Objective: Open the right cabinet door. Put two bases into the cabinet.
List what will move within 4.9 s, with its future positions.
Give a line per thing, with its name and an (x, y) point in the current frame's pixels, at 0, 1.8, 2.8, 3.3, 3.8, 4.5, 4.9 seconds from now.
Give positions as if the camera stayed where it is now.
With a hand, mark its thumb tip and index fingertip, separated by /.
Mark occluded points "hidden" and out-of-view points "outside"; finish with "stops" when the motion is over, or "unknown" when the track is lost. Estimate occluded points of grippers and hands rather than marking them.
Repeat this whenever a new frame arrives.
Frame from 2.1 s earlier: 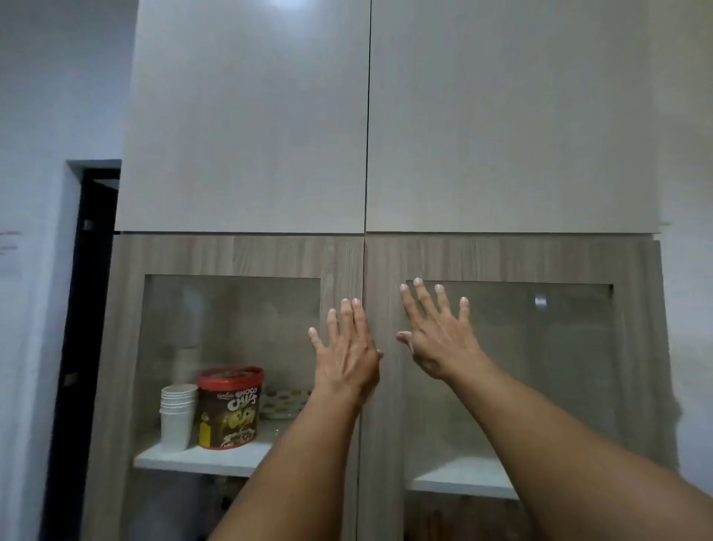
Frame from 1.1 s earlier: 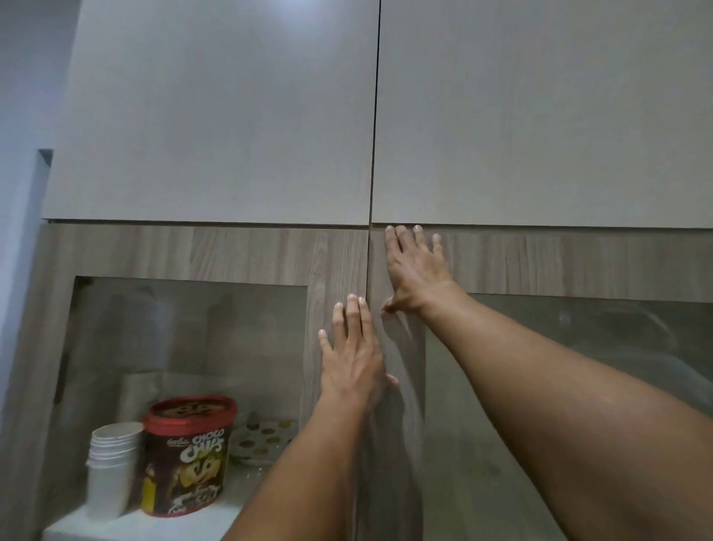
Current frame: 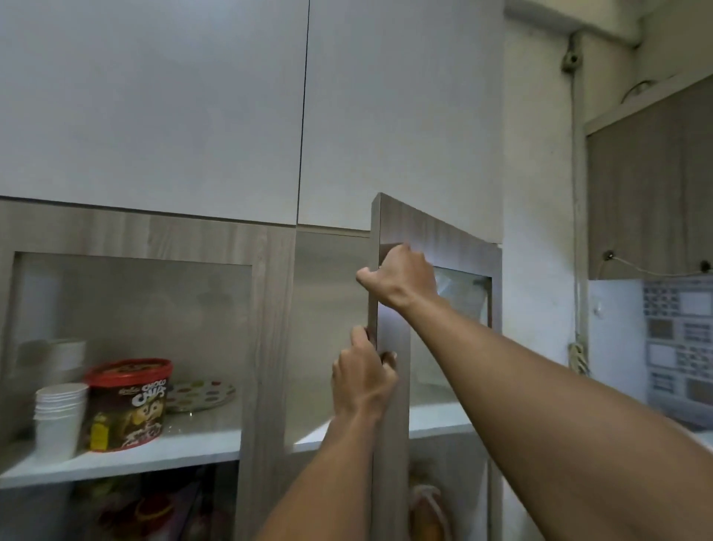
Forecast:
wood-framed glass cabinet door: (440, 396) (683, 424) (550, 396) stops
left hand: (391, 348)/(373, 336) outside (335, 361)/(311, 328) (113, 461)/(51, 438) outside outside outside
right hand: (364, 269)/(389, 270) outside (359, 355)/(366, 328) (153, 436)/(148, 400) outside outside outside

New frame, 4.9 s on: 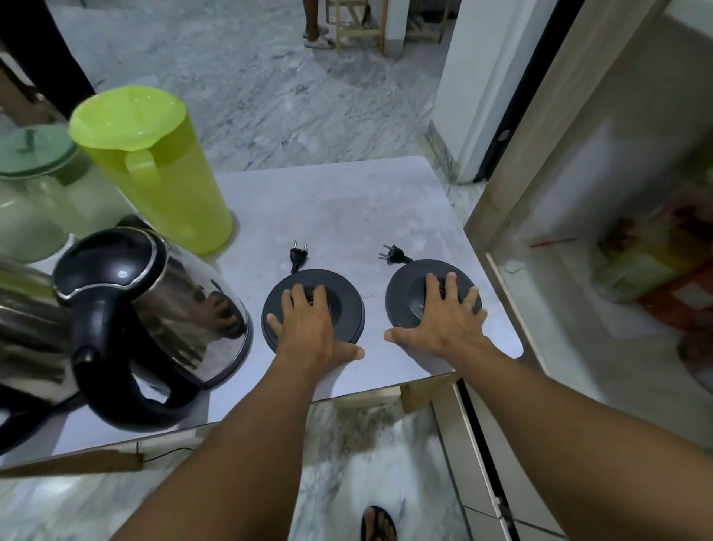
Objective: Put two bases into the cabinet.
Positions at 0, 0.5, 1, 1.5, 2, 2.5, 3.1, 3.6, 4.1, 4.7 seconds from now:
round black kettle base: (314, 311) (309, 315) (310, 324) (315, 327) (326, 321) (326, 274) (493, 167) hidden hidden hidden
round black kettle base: (432, 298) (436, 303) (433, 314) (429, 314) (427, 313) (439, 278) hidden hidden hidden hidden
left hand: (365, 350)/(319, 286) (346, 349)/(317, 311) (355, 384)/(318, 299) (356, 371)/(305, 307) (358, 371)/(318, 313) (367, 330)/(315, 262) (532, 408)/(504, 77) unknown
right hand: (386, 332)/(432, 273) (393, 332)/(428, 299) (385, 346)/(427, 292) (385, 350)/(439, 302) (386, 351)/(435, 306) (390, 315)/(445, 265) unknown

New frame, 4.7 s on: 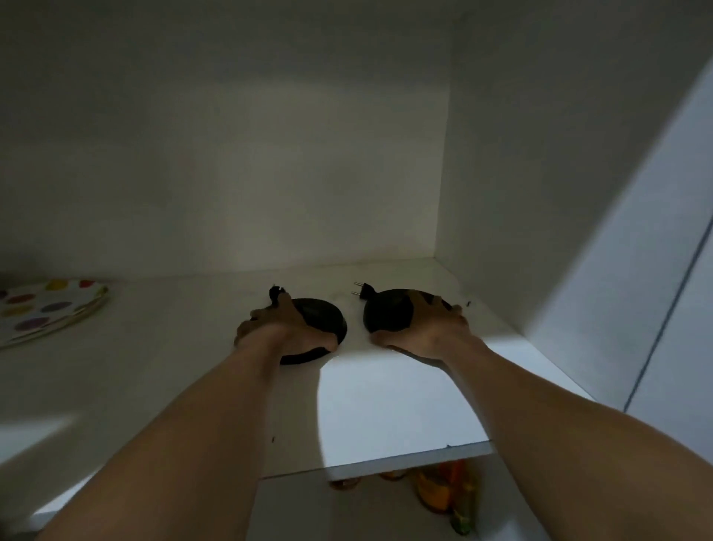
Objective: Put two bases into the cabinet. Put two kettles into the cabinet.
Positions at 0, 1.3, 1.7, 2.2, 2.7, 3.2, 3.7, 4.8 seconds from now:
round black kettle base: (408, 316) (423, 334) (423, 334) (423, 334) (423, 334) (423, 334) (423, 334) hidden
left hand: (342, 343)/(284, 289) outside unknown
right hand: (365, 337)/(402, 297) (21, 526)/(105, 398) unknown

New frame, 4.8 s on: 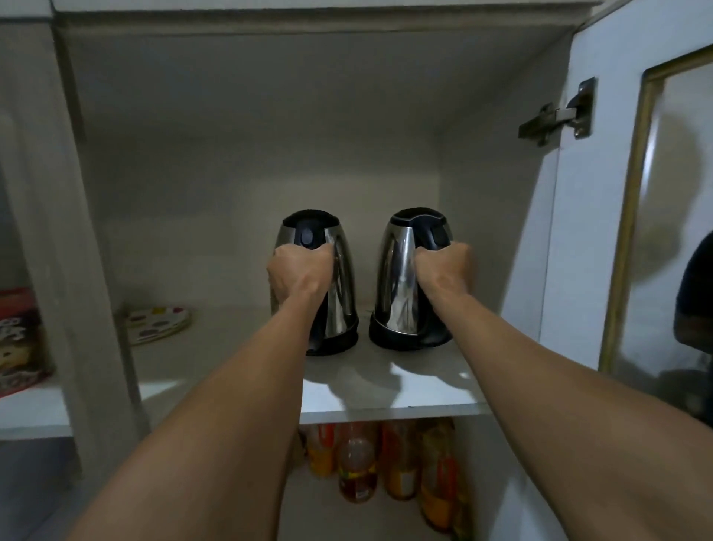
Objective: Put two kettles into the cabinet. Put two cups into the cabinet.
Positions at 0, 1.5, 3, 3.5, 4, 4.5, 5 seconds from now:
round black kettle base: hidden (328, 339) (360, 319) (367, 321) stops
round black kettle base: hidden (401, 338) (421, 317) stops
steel kettle with black handle: (314, 282) (320, 288) (357, 273) stops
steel kettle with black handle: (414, 279) (402, 286) (419, 272) stops
left hand: (321, 246)/(318, 264) (336, 323)/(317, 310) (373, 309)/(342, 302) (262, 316)/(226, 286) unknown
right hand: (420, 254)/(418, 255) (391, 323)/(416, 317) (415, 314)/(450, 306) (291, 308)/(322, 276) unknown

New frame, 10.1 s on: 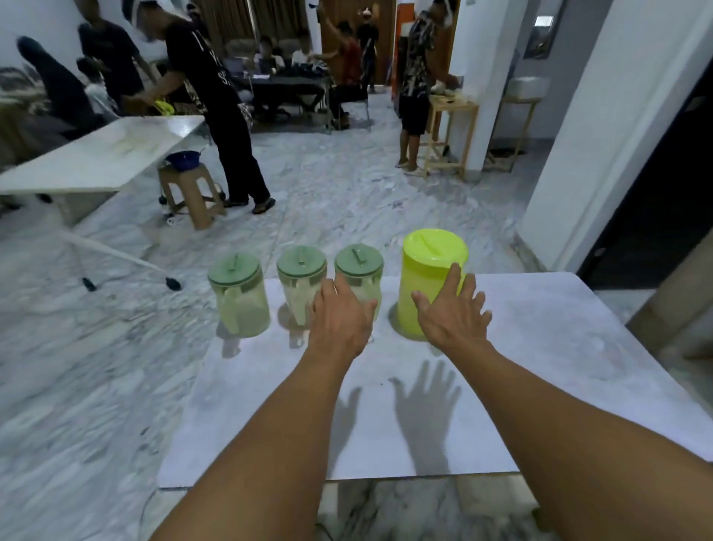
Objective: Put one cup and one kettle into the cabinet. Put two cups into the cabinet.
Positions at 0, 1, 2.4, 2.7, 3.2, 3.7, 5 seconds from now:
translucent cup with green lid: (359, 279) (396, 275) hidden hidden hidden hidden hidden
lime green plastic pitcher: (431, 281) (483, 301) hidden hidden hidden hidden hidden
left hand: (371, 295)/(336, 274) (422, 268)/(411, 288) unknown
right hand: (416, 288)/(457, 265) (488, 281)/(486, 300) unknown

